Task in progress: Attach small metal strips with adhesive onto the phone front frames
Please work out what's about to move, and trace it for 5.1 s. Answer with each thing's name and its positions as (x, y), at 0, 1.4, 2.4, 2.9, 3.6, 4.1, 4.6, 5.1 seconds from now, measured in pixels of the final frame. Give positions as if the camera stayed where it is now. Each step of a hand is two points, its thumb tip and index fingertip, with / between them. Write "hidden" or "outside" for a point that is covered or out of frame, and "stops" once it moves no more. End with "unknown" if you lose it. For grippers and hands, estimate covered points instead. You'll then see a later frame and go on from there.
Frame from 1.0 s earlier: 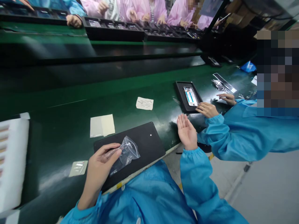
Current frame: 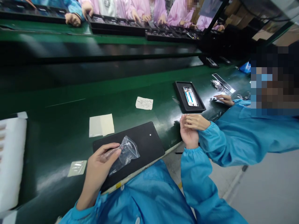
clear plastic zip bag: (122, 155) (123, 152) (132, 143) (129, 154) (123, 153) stops
small square backing sheet: (78, 168) (78, 168) (78, 168) (78, 168) (116, 173) (133, 170) (133, 160) (130, 152)
left hand: (120, 150)/(117, 145) (116, 151)/(118, 144) (122, 151)/(120, 139) (75, 177)/(64, 168) (108, 174)/(106, 166) (132, 165)/(131, 160) (132, 156)/(131, 151) (129, 150)/(127, 147)
right hand: (191, 123)/(189, 116) (139, 148)/(137, 139) (146, 133)/(146, 137) (145, 152)/(145, 152) (133, 171)/(127, 172) (133, 165)/(134, 165) (138, 147)/(134, 146) (142, 139)/(144, 145)

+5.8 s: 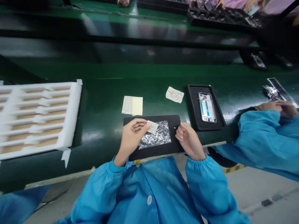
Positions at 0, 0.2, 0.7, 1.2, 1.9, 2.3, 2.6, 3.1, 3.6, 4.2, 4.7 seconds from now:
clear plastic zip bag: (156, 136) (156, 136) (156, 136) (156, 136) (156, 136) (156, 136) (156, 136) (156, 136) (156, 136) (151, 130) (154, 128)
small square backing sheet: (152, 128) (155, 129) (155, 129) (151, 127) (151, 127) (148, 127) (134, 136) (129, 134) stops
small metal strip: hidden hidden hidden (175, 130) (178, 139) (178, 139) (178, 139) (178, 139) (178, 139) (179, 137) (198, 128)
left hand: (152, 126)/(148, 123) (152, 127)/(149, 125) (152, 127)/(150, 125) (147, 125)/(145, 123) (148, 125)/(145, 123) (147, 126)/(143, 123) (133, 134)/(130, 130) (127, 134)/(125, 130) (138, 134)/(139, 128) (165, 130)/(164, 134) (167, 129)/(166, 133)
right hand: (179, 124)/(183, 132) (165, 134)/(167, 135) (165, 135)/(164, 136) (177, 126)/(179, 131) (182, 118)/(179, 116) (195, 121)/(183, 120) (184, 131)/(182, 122) (185, 133)/(183, 122) (186, 131)/(184, 125) (176, 137)/(177, 137) (197, 122)/(197, 125)

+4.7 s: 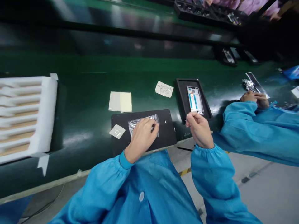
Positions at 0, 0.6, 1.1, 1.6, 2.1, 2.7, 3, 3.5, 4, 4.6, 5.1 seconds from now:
clear plastic zip bag: (144, 124) (147, 125) (146, 123) (146, 122) (147, 123) (143, 122) (142, 127) (138, 130) stops
small square backing sheet: (117, 131) (117, 131) (117, 131) (117, 131) (117, 131) (117, 131) (117, 131) (117, 131) (112, 133) (117, 138) (122, 139)
left hand: (157, 125)/(157, 128) (158, 125)/(159, 130) (156, 123)/(159, 126) (156, 123)/(157, 126) (156, 124)/(159, 127) (154, 123)/(157, 126) (144, 130)/(147, 136) (126, 127)/(125, 124) (117, 133)/(114, 128) (124, 138)/(122, 133) (129, 144)/(131, 137)
right hand: (186, 116)/(186, 118) (161, 121)/(161, 123) (165, 124)/(162, 123) (178, 131)/(177, 126) (178, 127)/(177, 128) (159, 124)/(157, 118) (159, 127)/(152, 119) (155, 123)/(149, 118) (163, 123)/(159, 120) (125, 140)/(128, 137) (128, 141)/(123, 139)

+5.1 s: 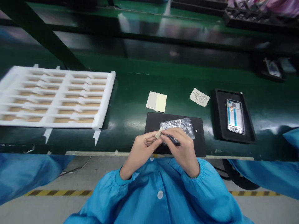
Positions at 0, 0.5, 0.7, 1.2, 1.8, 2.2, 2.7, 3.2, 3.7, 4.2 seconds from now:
small square backing sheet: (159, 133) (160, 134) (161, 136) (160, 133) (158, 133) (161, 132) (164, 133) (161, 130) (160, 129) (157, 124)
left hand: (163, 140)/(164, 134) (162, 138)/(162, 134) (161, 139)/(163, 137) (159, 137)/(157, 133) (158, 135)/(155, 132) (160, 136)/(159, 134) (159, 139)/(164, 135) (161, 133)/(157, 130) (158, 134)/(153, 132) (154, 126)/(152, 124)
right hand: (164, 136)/(160, 134) (166, 136)/(163, 134) (166, 136)/(163, 136) (171, 132)/(170, 125) (172, 131)/(172, 131) (165, 137)/(159, 135) (168, 134)/(163, 135) (168, 136)/(165, 133) (166, 142)/(159, 134) (196, 128)/(195, 126)

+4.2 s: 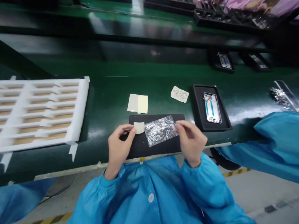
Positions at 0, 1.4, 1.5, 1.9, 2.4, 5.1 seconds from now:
clear plastic zip bag: (161, 131) (164, 129) (166, 126) (165, 133) (163, 133) (170, 127)
left hand: (135, 130)/(134, 129) (167, 140)/(159, 119) (161, 137)/(153, 118) (137, 127)/(136, 118) (133, 123)/(143, 124) unknown
right hand: (175, 126)/(174, 124) (172, 128)/(167, 123) (173, 127)/(169, 122) (175, 125)/(174, 126) (168, 128)/(166, 121) unknown

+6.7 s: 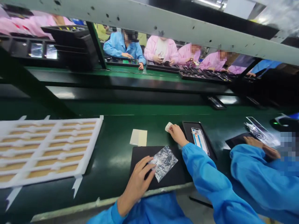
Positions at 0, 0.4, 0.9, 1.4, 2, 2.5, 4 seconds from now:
crumpled backing paper: (169, 127) (164, 126) (155, 130) (146, 148) (165, 132) (161, 127) (157, 128)
left hand: (153, 171)/(157, 166) (158, 137)/(159, 134) (158, 130)/(157, 133) (148, 149)/(150, 150) (165, 129)/(166, 134) (160, 125)/(162, 129) (157, 123)/(158, 128)
right hand: (170, 131)/(169, 131) (166, 129)/(165, 126) (159, 134)/(155, 127) (146, 150)/(147, 140) (169, 127)/(161, 128) (161, 125)/(158, 123) (157, 130)/(155, 128)

